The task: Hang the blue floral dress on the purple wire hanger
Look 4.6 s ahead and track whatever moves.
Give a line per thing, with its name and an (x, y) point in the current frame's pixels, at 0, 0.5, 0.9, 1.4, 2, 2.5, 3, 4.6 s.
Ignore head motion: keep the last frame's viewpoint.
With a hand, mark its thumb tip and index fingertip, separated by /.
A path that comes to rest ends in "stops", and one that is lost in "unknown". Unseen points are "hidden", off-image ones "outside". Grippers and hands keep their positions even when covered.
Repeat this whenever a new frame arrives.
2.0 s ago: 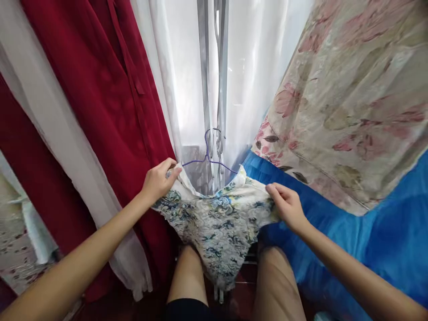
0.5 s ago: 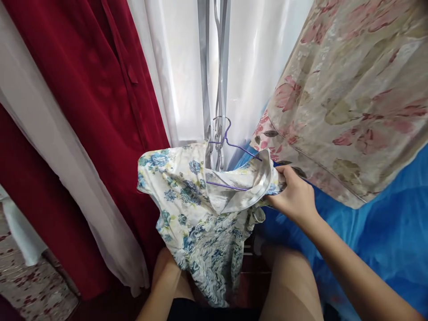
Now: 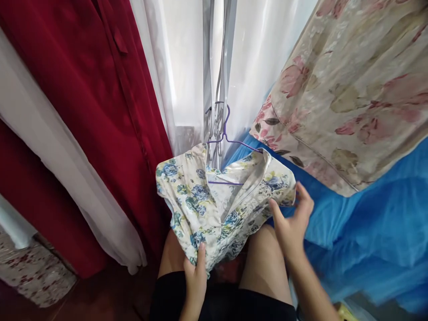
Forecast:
blue floral dress: (214, 205) (211, 212) (222, 201) (221, 197) (227, 196) (222, 190) (235, 207) (245, 263)
left hand: (201, 245)/(200, 239) (209, 258)/(199, 246) (229, 242)/(227, 236) (233, 242)/(232, 241) (223, 191)/(221, 181) (180, 143)/(183, 150) (184, 205)/(184, 208) (225, 280)/(224, 257)
right hand: (272, 203)/(289, 188) (228, 226)/(232, 244) (233, 236)/(232, 253) (228, 171)/(231, 188) (240, 161)/(237, 174) (222, 177)/(224, 190) (243, 205)/(241, 217) unknown

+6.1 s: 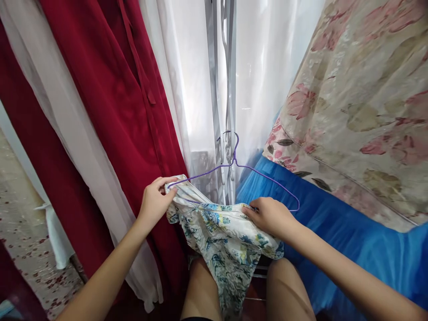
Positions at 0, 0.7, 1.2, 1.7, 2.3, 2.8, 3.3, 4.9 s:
blue floral dress: (224, 241) (211, 245) (221, 248) (237, 245) (246, 247) (240, 236) (243, 234) hidden
left hand: (177, 187)/(177, 179) (162, 182)/(158, 162) (220, 185)/(223, 167) (201, 185)/(205, 187) (194, 185)/(197, 186) (182, 191)/(182, 187) (179, 194)/(182, 193) unknown
right hand: (244, 208)/(253, 218) (243, 212)/(250, 220) (244, 215)/(250, 222) (274, 222)/(270, 199) (306, 210)/(300, 192) unknown

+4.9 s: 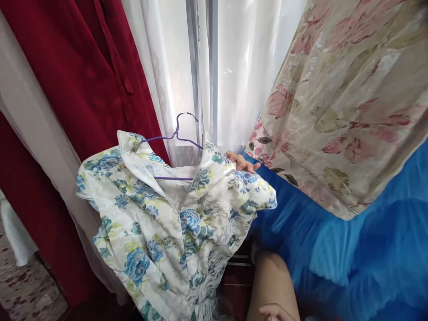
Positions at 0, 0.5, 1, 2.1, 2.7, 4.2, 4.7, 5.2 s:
blue floral dress: hidden hidden (199, 232) (207, 217) (201, 227) (211, 231) (227, 288) (254, 286)

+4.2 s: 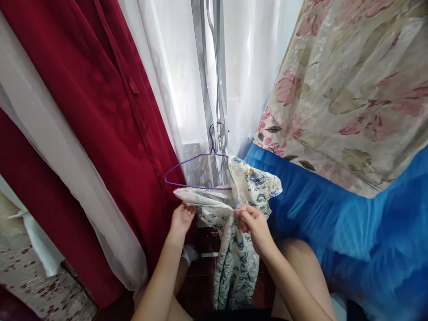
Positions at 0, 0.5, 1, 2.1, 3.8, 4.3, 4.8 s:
blue floral dress: (234, 223) (265, 274) (292, 269) (222, 205) (227, 224) (230, 230) (220, 223)
purple wire hanger: (213, 163) (213, 163) (213, 163) (214, 155) (230, 146) (227, 164) (236, 156)
left hand: (189, 202)/(187, 201) (271, 228)/(275, 235) (271, 261)/(272, 263) (176, 166)/(179, 160) (160, 196)/(179, 186) (198, 239)/(194, 234) (221, 256)/(213, 248)
right hand: (231, 209)/(237, 218) (261, 271)/(258, 254) (292, 224)/(297, 231) (245, 168)/(243, 170) (293, 164)/(289, 168) (311, 191)/(301, 198) (240, 231)/(241, 248)

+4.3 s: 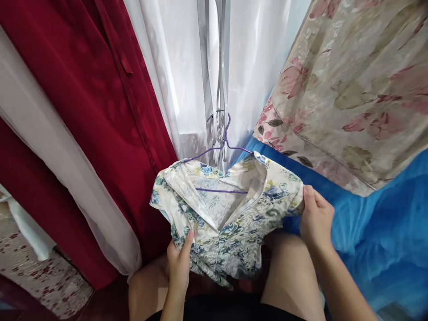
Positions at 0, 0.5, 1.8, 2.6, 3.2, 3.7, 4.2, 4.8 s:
blue floral dress: (224, 223) (214, 216) (233, 205) (224, 202) (230, 197) (236, 216) (274, 255) (275, 291)
purple wire hanger: (225, 156) (234, 155) stops
left hand: (192, 231)/(188, 225) (214, 248)/(205, 239) (247, 251)/(246, 244) (237, 245)/(239, 246) (207, 157)/(206, 162) unknown
right hand: (307, 187)/(296, 193) (233, 224)/(233, 241) (249, 251)/(249, 263) (238, 165)/(237, 170) (234, 189)/(238, 195) (257, 221)/(257, 229) (281, 243)/(264, 241) (307, 294)/(284, 274)

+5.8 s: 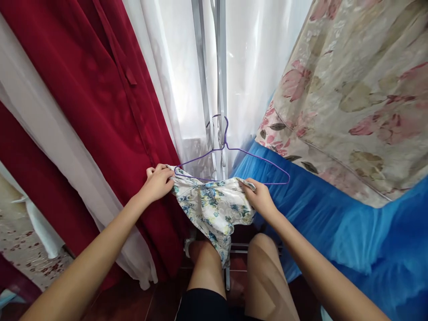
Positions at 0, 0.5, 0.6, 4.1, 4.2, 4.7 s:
blue floral dress: (214, 210) (202, 206) (204, 209) (205, 221) (204, 218) (212, 207)
purple wire hanger: (227, 160) (227, 160) (227, 160) (214, 157) (215, 159) (218, 162)
left hand: (172, 180)/(172, 183) (165, 167)/(165, 171) (166, 168)/(168, 172) (200, 250)/(205, 235) (206, 252)/(203, 236) (209, 252)/(204, 242)
right hand: (242, 181)/(243, 190) (235, 189)/(240, 200) (234, 191)/(239, 202) (242, 258)/(237, 263) (232, 238)/(232, 246) (223, 252)/(235, 272)

